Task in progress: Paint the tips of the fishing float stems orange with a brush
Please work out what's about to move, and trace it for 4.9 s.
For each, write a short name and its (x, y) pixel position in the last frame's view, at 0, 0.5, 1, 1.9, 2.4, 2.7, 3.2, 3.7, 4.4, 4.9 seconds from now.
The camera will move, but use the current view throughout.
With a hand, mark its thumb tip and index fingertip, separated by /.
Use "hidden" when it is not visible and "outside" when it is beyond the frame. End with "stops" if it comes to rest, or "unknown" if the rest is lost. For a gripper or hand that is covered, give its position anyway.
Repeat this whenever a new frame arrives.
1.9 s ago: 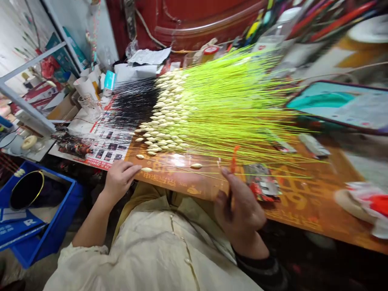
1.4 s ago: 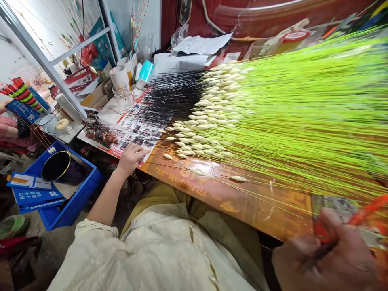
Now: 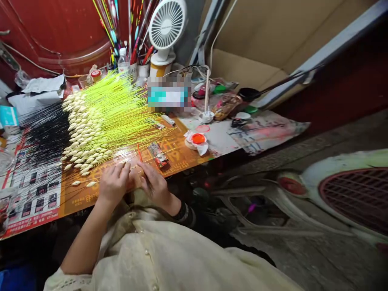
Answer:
orange-tipped paintbrush: (144, 170) (191, 167) (248, 136) (236, 143) (236, 139) (240, 144) (190, 175) (185, 171) (180, 171) (179, 172)
fishing float with cream body and yellow stem: (92, 184) (93, 180) (97, 177) stops
left hand: (128, 173)/(130, 163) (141, 163)/(145, 157) stops
right hand: (142, 179)/(142, 164) (187, 171)/(184, 157) (239, 132)/(227, 134) (231, 141)/(220, 140) (236, 135)/(221, 136) (242, 140)/(227, 140) (186, 176)/(186, 167) (179, 174)/(182, 164) (176, 175)/(176, 166) (176, 176)/(173, 167)

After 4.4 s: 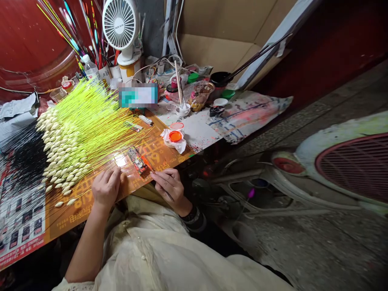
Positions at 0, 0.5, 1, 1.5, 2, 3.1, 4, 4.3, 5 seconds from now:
orange-tipped paintbrush: (158, 179) (157, 179) (162, 176) (163, 185) (148, 184) (148, 183) (139, 190) stops
right hand: (156, 183)/(151, 175) (156, 183)/(150, 175) (159, 179)/(157, 171) (159, 185)/(154, 179) (149, 188)/(143, 183) (148, 188)/(143, 181) (140, 197)/(134, 189) (140, 198)/(133, 189) (143, 196)/(136, 190)

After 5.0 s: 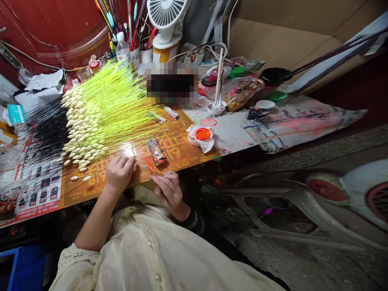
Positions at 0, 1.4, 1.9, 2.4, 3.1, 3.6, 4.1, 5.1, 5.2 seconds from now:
orange-tipped paintbrush: (156, 178) (152, 181) (146, 182) (145, 182) (146, 181) (141, 185) stops
left hand: (135, 162)/(136, 159) (113, 171)/(116, 166) stops
right hand: (156, 184)/(152, 177) (153, 186)/(148, 178) (147, 190)/(143, 181) (147, 188)/(141, 180) (148, 189)/(143, 180) (144, 192)/(138, 183) stops

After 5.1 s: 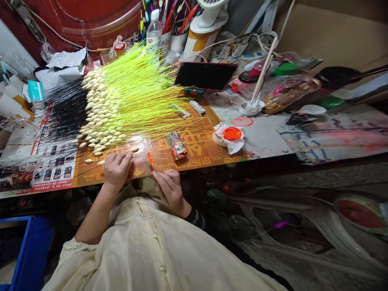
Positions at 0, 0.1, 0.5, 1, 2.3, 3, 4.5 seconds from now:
orange-tipped paintbrush: (156, 175) (156, 176) (151, 179) (147, 177) (143, 179) (139, 178) (132, 180)
left hand: (130, 158)/(133, 154) (130, 158)/(133, 154) (129, 159)/(133, 155) (129, 159)/(132, 155) (121, 162)/(125, 156) (122, 162)/(125, 158) (114, 164)/(118, 160)
right hand: (156, 181)/(154, 172) (156, 182)/(154, 173) (152, 185)/(148, 177) (148, 183)/(143, 175) (144, 186)/(138, 178) (142, 184)/(134, 177) (135, 186)/(126, 179)

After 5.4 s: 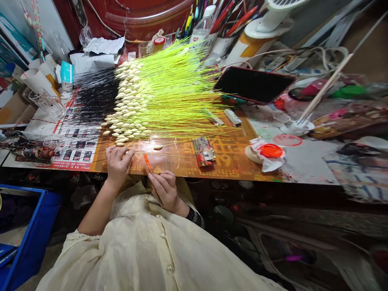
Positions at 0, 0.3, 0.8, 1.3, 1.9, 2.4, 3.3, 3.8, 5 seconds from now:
orange-tipped paintbrush: (153, 176) (146, 176) (145, 175) (146, 175) (144, 176) (140, 176) (140, 176) (141, 175) (147, 180)
fishing float with cream body and yellow stem: (118, 154) (117, 155) (116, 155) (117, 155) (115, 156) (113, 157) (113, 157) (113, 156) (120, 164)
left hand: (130, 155)/(136, 151) (130, 156)/(135, 151) (130, 156)/(135, 151) (129, 156)/(135, 151) (129, 156)/(132, 149) (129, 157)/(132, 149) (129, 157)/(132, 150) (128, 156)/(131, 149) (126, 155)/(128, 147)
right hand: (153, 183)/(149, 175) (148, 182)/(143, 173) (146, 181)/(142, 172) (147, 181)/(143, 173) (146, 183)/(140, 175) (143, 182)/(137, 173) (142, 182)/(135, 172) (143, 183)/(136, 175) (148, 189)/(141, 181)

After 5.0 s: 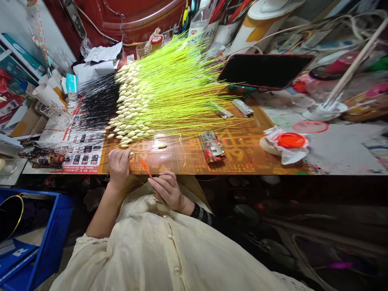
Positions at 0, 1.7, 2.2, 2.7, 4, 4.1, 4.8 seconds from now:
orange-tipped paintbrush: (153, 180) hidden hidden (164, 186) (184, 178) (184, 177) (179, 165)
fishing float with cream body and yellow stem: (122, 166) outside outside outside stops
fishing float with cream body and yellow stem: (162, 145) (162, 145) (162, 145) (162, 145) (153, 149) (140, 151) (124, 163)
left hand: (131, 157)/(132, 149) outside unknown

